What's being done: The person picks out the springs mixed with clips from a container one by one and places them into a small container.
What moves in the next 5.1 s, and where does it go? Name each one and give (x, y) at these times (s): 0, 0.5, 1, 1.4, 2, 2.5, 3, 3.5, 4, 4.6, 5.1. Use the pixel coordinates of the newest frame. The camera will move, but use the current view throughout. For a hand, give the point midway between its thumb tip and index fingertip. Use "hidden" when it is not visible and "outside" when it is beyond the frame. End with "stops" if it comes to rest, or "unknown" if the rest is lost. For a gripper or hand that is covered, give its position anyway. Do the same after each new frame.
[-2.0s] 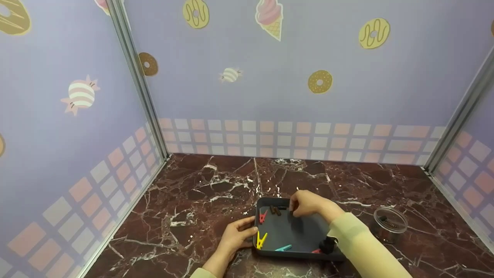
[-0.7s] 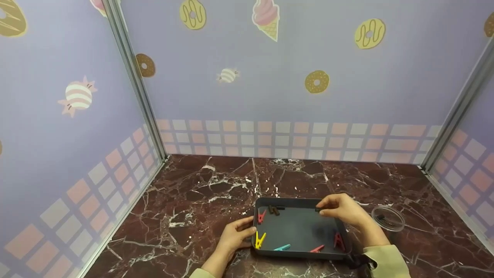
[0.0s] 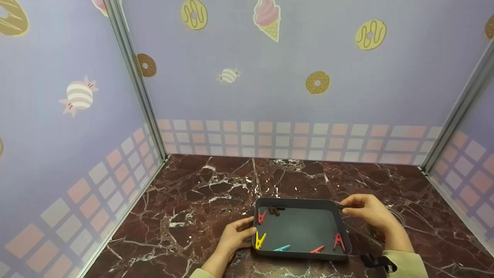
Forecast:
small dark spring: (340, 207) (360, 205) (378, 206) (387, 209) (387, 213) hidden hidden hidden hidden hidden hidden
right hand: (338, 205) (357, 202) (374, 204) (384, 207) (385, 208) (383, 207) (378, 203) (368, 200) (350, 196) (325, 196) (305, 196)

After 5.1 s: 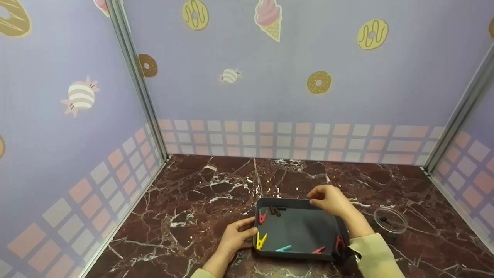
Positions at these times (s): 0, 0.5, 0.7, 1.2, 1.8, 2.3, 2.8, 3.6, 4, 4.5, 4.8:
small dark spring: (282, 208) (282, 208) (282, 208) (282, 208) (283, 211) (283, 216) (287, 217) (302, 212) (317, 211) (329, 207) (343, 203)
right hand: (306, 196) (293, 198) (289, 200) (282, 205) (285, 212) (284, 215) (289, 214) (300, 209) (314, 207) (327, 203) (341, 199)

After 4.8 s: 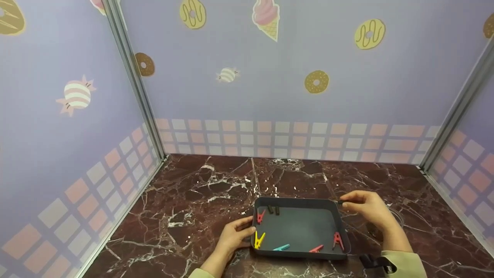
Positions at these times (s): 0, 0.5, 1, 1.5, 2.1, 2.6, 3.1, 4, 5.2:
small dark spring: (340, 202) (358, 200) (374, 204) (382, 210) hidden hidden hidden hidden hidden
right hand: (338, 198) (356, 197) (371, 202) (380, 205) (375, 199) (365, 198) (349, 197) (302, 198) (276, 209)

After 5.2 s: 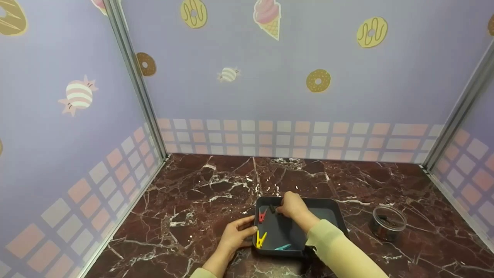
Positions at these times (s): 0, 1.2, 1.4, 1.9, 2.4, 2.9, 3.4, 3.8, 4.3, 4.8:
small dark spring: (278, 210) (285, 209) (287, 208) (303, 208) (316, 208) (334, 204) (356, 199) (373, 199) (387, 205) hidden
right hand: (277, 208) (286, 208) (288, 207) (301, 205) (313, 204) (330, 199) (352, 195) (366, 196) (384, 201) (387, 199)

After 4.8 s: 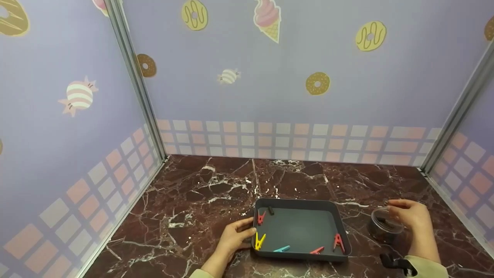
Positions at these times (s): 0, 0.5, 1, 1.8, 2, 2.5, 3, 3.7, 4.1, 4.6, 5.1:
right hand: (386, 202) (381, 201) (374, 198) (344, 193) (335, 193) (311, 196) (291, 200) (272, 206) (270, 207) (271, 203) (279, 207)

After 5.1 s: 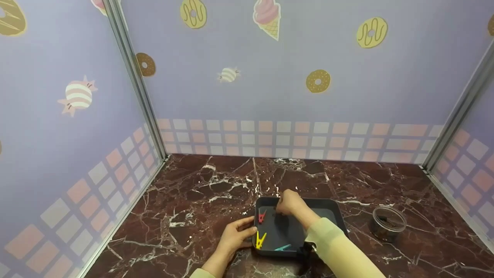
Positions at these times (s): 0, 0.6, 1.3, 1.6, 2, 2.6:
small dark spring: (278, 212) (290, 208) (306, 211) (315, 211) (331, 209) (360, 207)
right hand: (280, 206) (290, 207) (303, 208) (312, 208) (327, 206) (357, 203)

